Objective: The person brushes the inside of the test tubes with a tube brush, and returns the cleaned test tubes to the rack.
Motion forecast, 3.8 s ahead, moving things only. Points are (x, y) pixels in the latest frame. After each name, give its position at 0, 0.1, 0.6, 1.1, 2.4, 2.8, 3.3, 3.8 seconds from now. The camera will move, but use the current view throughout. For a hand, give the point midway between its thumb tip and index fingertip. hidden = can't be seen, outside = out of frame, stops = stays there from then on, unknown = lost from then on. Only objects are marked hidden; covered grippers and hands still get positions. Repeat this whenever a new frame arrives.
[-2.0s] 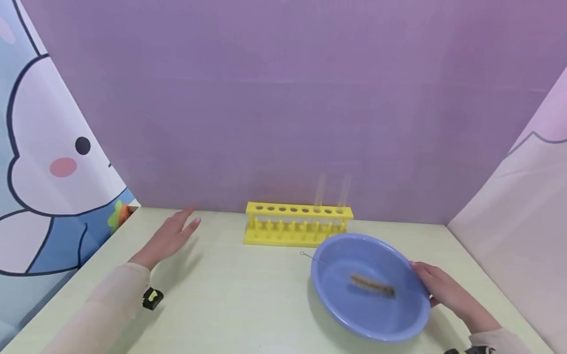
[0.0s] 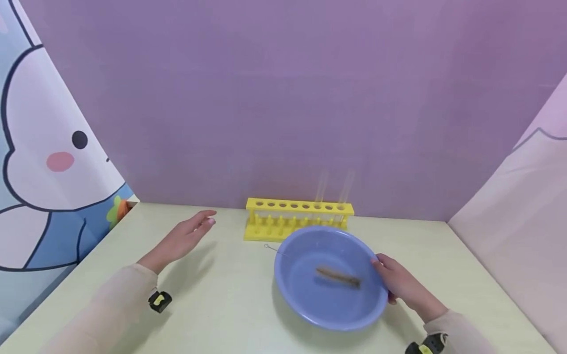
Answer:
blue plastic basin: (331, 278) (329, 278) (317, 275) (310, 273) (302, 272) stops
wire-handled tube brush: (321, 270) (321, 270) (321, 270) (321, 270) (296, 270) (294, 269) stops
left hand: (211, 217) (213, 216) (223, 217) (233, 226) (243, 256) (240, 257) stops
right hand: (368, 264) (365, 263) (352, 258) (346, 257) (340, 256) (347, 226) (348, 193) (341, 197)

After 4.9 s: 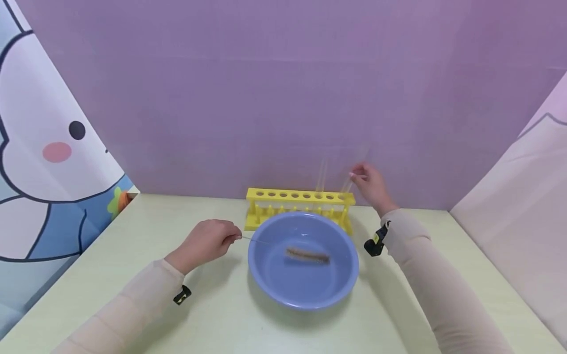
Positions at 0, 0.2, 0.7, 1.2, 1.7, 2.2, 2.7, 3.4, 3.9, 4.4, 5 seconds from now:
wire-handled tube brush: (291, 252) (289, 252) (287, 250) (286, 246) (277, 239) (275, 223) (275, 217) (273, 212) (273, 212) (278, 214) (282, 214)
clear glass test tube: (353, 176) (356, 172) (364, 176) (364, 202) (357, 220) (357, 232) (357, 233) (356, 232) (355, 231) (353, 232) (348, 228)
left hand: (235, 239) (234, 237) (230, 231) (229, 226) (221, 220) (211, 208) (206, 205) (201, 198) (202, 198) (210, 201) (216, 204)
right hand: (349, 172) (353, 168) (358, 169) (359, 203) (356, 227) (355, 235) (351, 235) (346, 231) (346, 231) (340, 232) (338, 231)

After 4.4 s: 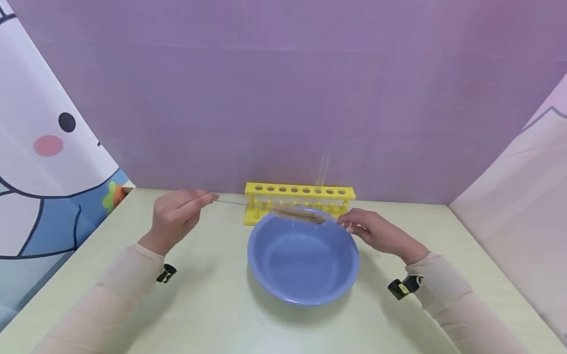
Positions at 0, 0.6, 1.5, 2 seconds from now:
clear glass test tube: (354, 228) (349, 224) (344, 226) (343, 226)
left hand: (206, 197) (213, 200) (215, 213) (224, 209)

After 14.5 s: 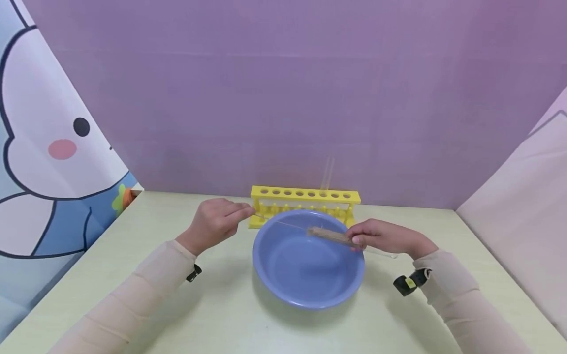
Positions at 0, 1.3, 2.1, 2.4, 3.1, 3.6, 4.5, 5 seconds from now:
wire-handled tube brush: (314, 231) (303, 224) (297, 220) (296, 219) (288, 217) (278, 210) stops
clear glass test tube: (354, 242) (359, 241) (361, 241) (362, 241) (365, 241) stops
left hand: (244, 211) (233, 202) (228, 201) (226, 200) (215, 198) (206, 189) stops
right hand: (348, 245) (355, 243) (358, 244) (359, 245) (360, 244) stops

